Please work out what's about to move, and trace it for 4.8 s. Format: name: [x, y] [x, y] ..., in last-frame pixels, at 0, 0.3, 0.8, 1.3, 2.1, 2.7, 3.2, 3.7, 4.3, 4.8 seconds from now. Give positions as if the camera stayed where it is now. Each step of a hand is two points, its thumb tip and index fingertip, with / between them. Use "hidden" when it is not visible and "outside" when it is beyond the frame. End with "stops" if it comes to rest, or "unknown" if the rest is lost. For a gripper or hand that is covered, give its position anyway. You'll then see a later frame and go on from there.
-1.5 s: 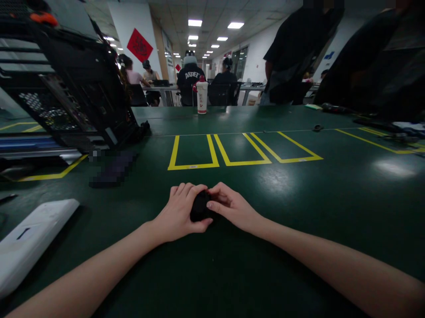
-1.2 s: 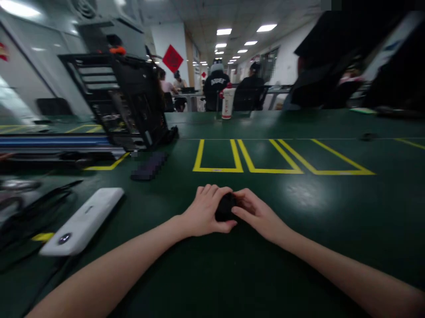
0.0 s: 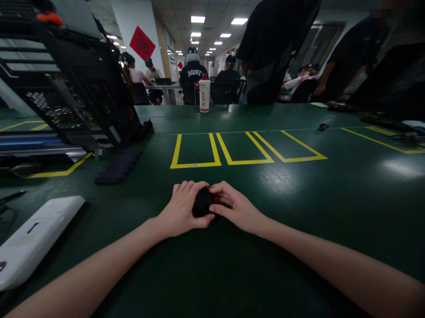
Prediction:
right hand: [211, 209]/[208, 195] [210, 200]/[206, 192] [211, 200]/[207, 193] [211, 202]/[208, 190] [212, 208]/[210, 195] [213, 201]/[209, 192] stops

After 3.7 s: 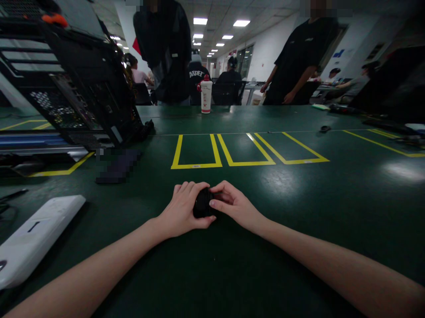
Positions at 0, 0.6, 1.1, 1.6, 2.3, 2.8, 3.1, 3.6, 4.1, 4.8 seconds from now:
right hand: [212, 204]/[212, 193] [212, 204]/[209, 191] [212, 204]/[209, 192] [212, 204]/[209, 192] [213, 214]/[211, 195] [213, 211]/[210, 195] [212, 206]/[210, 193] [212, 205]/[210, 194] [213, 204]/[210, 192] [212, 210]/[208, 195]

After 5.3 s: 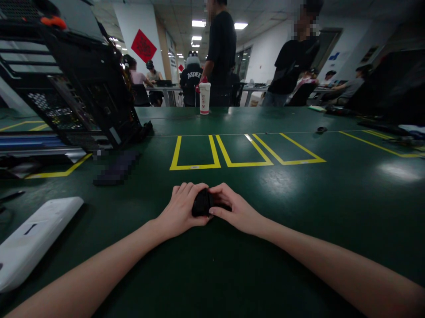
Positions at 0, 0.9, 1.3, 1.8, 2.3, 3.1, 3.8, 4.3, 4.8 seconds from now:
right hand: [212, 212]/[207, 196] [211, 207]/[208, 193] [211, 207]/[209, 195] [211, 210]/[210, 198] [212, 211]/[210, 199] [217, 211]/[209, 196] [207, 204]/[205, 190] [207, 205]/[205, 192] [203, 207]/[202, 195]

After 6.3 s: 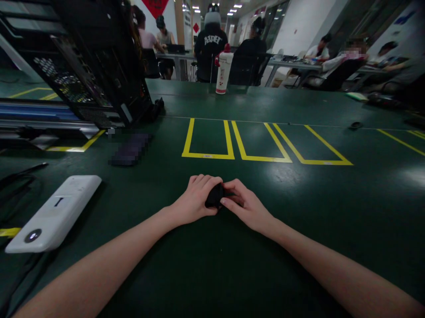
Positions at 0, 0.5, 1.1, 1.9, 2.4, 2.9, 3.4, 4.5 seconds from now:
right hand: [223, 203]/[219, 193] [222, 194]/[220, 188] [223, 197]/[220, 188] [223, 197]/[222, 185] [225, 196]/[223, 188] [226, 196]/[223, 189] [226, 201]/[225, 189] [225, 202]/[224, 191]

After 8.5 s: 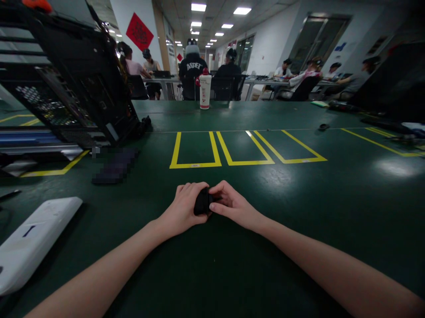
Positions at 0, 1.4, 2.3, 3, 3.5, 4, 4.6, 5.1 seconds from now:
black computer mouse: [203, 202] [203, 202] [202, 202] [203, 202] [203, 202] [202, 194] stops
left hand: [207, 213]/[212, 189] [206, 213]/[211, 190] [207, 213]/[211, 190] [207, 214]/[211, 189] [206, 215]/[211, 190] [207, 204]/[210, 181] stops
right hand: [211, 208]/[210, 196] [211, 215]/[209, 194] [212, 211]/[209, 195] [212, 209]/[210, 196] [211, 217]/[209, 198] [210, 200]/[206, 185] stops

